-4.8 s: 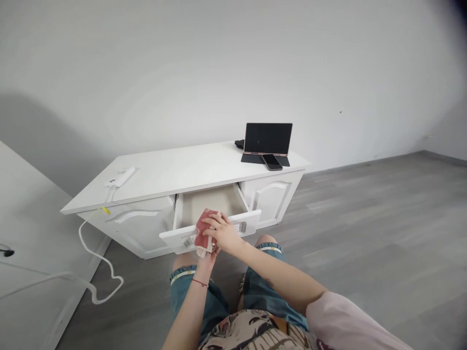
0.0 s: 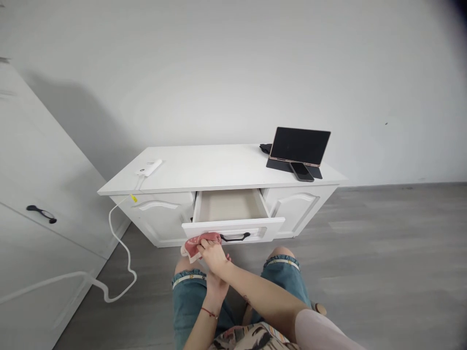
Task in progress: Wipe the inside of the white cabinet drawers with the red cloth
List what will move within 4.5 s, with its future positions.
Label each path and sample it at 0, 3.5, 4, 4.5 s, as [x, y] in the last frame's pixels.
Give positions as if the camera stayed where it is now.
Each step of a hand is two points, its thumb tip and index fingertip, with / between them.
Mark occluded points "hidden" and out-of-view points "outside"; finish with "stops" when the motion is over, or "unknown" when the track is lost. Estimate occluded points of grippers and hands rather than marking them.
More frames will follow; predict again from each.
white drawer with black handle: [233, 220] [228, 200] stops
left hand: [218, 260]/[218, 259] [223, 219]/[224, 221] [225, 217]/[226, 219] [227, 231]/[228, 235]

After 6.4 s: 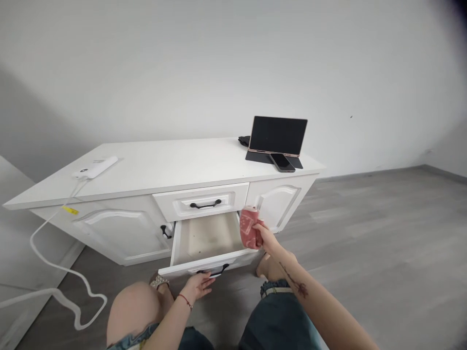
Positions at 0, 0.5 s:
red patterned cloth: [250, 228] [222, 254]
right hand: [252, 226]/[253, 225] [227, 250]/[223, 252]

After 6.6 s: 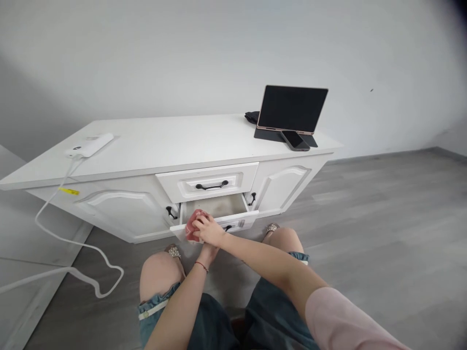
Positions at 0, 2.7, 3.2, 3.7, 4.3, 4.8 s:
red patterned cloth: [196, 225] [184, 236] [223, 226] [257, 218] [240, 213] [245, 223]
left hand: [215, 230]/[216, 228] [184, 239]/[186, 237] [214, 235]/[213, 235] [216, 233]/[210, 238] stops
right hand: [197, 236]/[195, 234] [189, 234]/[184, 239] unknown

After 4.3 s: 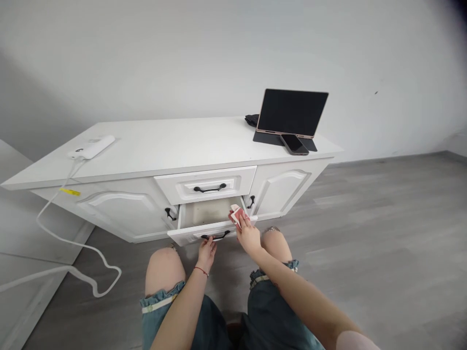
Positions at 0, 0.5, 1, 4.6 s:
red patterned cloth: [238, 216] [242, 226] [246, 237] [209, 199]

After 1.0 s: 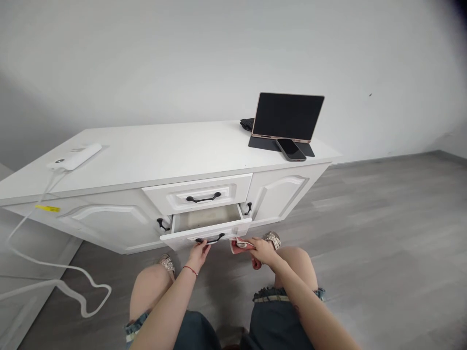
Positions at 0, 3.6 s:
red patterned cloth: [243, 249] [199, 219]
right hand: [252, 250]/[242, 243] [225, 203]/[223, 193]

